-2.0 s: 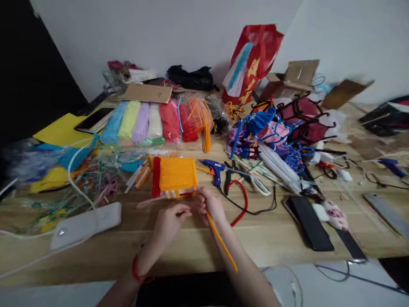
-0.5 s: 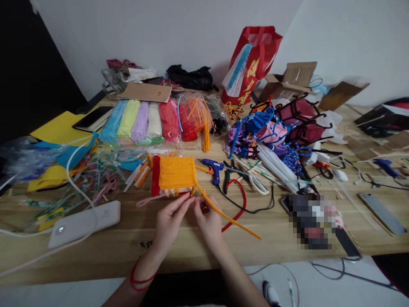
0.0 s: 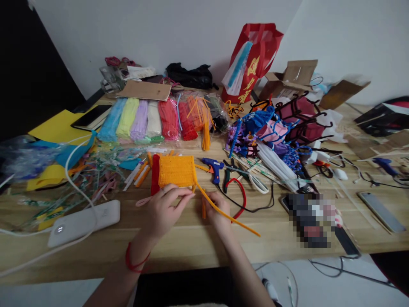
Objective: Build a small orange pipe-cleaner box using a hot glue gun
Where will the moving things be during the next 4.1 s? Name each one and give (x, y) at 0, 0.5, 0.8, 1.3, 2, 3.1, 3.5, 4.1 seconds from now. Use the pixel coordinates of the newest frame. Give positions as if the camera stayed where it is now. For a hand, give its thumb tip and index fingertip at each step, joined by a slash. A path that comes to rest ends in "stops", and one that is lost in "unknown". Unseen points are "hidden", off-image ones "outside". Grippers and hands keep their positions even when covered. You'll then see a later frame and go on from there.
long orange pipe cleaner: (224, 214) (221, 164) (201, 151) (193, 151) (192, 145) (189, 147) stops
blue hot glue gun: (215, 166) (213, 165) (215, 166) (234, 184) (222, 194) stops
left hand: (191, 197)/(192, 195) (204, 184)/(200, 186) (201, 177)/(196, 181) (198, 170)/(193, 176) (195, 164)/(192, 171) stops
right hand: (204, 197)/(201, 199) (209, 170)/(218, 171) (211, 169)/(218, 171) (222, 189)/(224, 191) (212, 199)/(215, 202) (211, 199)/(214, 197) (212, 199)/(214, 199) (215, 196)/(216, 200)

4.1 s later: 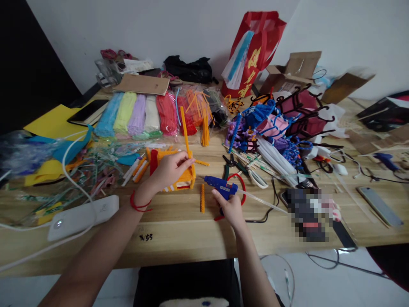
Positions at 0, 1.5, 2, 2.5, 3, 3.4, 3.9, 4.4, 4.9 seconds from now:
long orange pipe cleaner: (187, 142) (189, 224) (209, 219) (202, 217) (201, 216) (201, 214) (201, 207) stops
blue hot glue gun: (221, 187) (208, 164) stops
left hand: (194, 161)/(191, 166) (196, 167)/(197, 159) (196, 170)/(196, 159) (195, 169)/(196, 159) (195, 169)/(198, 157) (193, 166)/(195, 146) (186, 158)/(192, 155) (182, 164)/(191, 166) (191, 173)/(193, 174)
right hand: (213, 191)/(215, 195) (189, 183)/(196, 193) (196, 185)/(194, 194) (195, 186)/(192, 193) (194, 184)/(190, 191) (194, 183)/(189, 190) (193, 178)/(188, 184) stops

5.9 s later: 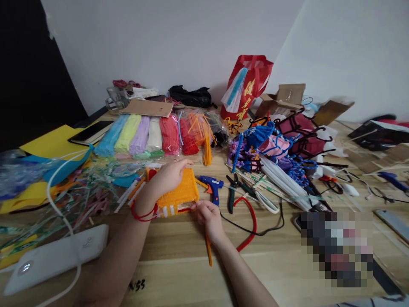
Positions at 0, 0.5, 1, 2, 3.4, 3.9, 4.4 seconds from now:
long orange pipe cleaner: (207, 240) (207, 239) (208, 238) (213, 237) (216, 244) stops
left hand: (182, 169)/(193, 166) (180, 166)/(184, 162) (180, 176)/(180, 172) (202, 191)/(203, 180) stops

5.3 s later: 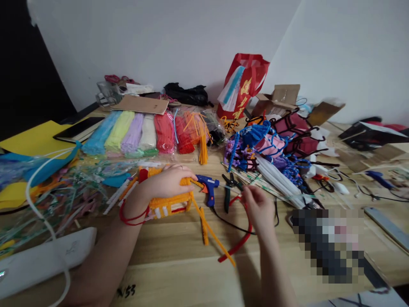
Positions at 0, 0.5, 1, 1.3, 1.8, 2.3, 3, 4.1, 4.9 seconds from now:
long orange pipe cleaner: (212, 233) (212, 233) (218, 241) (221, 246) (198, 262) (201, 267) (184, 270) (182, 270) (183, 273)
white-handled scissors: (259, 199) (259, 199) (262, 199) (276, 204) (237, 218) (227, 224) (208, 216) (209, 220) (209, 222)
right hand: (245, 189)/(241, 191) (263, 199)/(258, 197) (261, 199)/(264, 191) (266, 204)/(270, 193) (235, 227)/(232, 205) (225, 239)/(219, 221) (215, 230)/(207, 217) (209, 238)/(206, 230) (203, 237)/(214, 233)

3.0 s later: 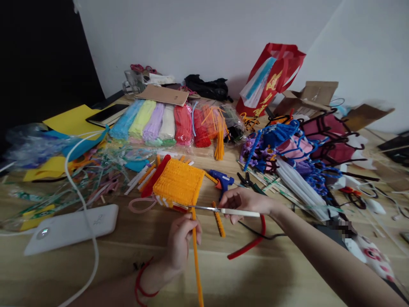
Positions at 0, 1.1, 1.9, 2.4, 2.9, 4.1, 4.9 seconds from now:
white-handled scissors: (227, 211) (228, 216) (229, 218) (233, 216) (245, 229) (244, 224) (274, 198)
left hand: (198, 222)/(197, 235) (197, 223)/(198, 235) (197, 223)/(198, 235) (195, 220)/(196, 230) (214, 222)/(211, 230) (192, 198)/(194, 193) (194, 198)/(194, 188)
right hand: (230, 226)/(221, 212) (224, 233)/(220, 224) (219, 231)/(228, 229) (217, 225)/(226, 226) (233, 235)/(232, 228) (231, 225)/(233, 213) (274, 193)/(276, 188)

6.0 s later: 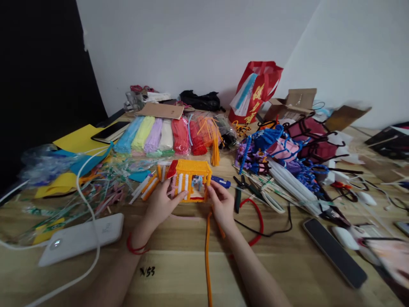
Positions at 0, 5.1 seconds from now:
orange pipe-cleaner box: (190, 181) (185, 190)
left hand: (185, 192)/(178, 178) (160, 184)/(167, 173)
right hand: (209, 187)/(208, 182) (201, 205)/(196, 205)

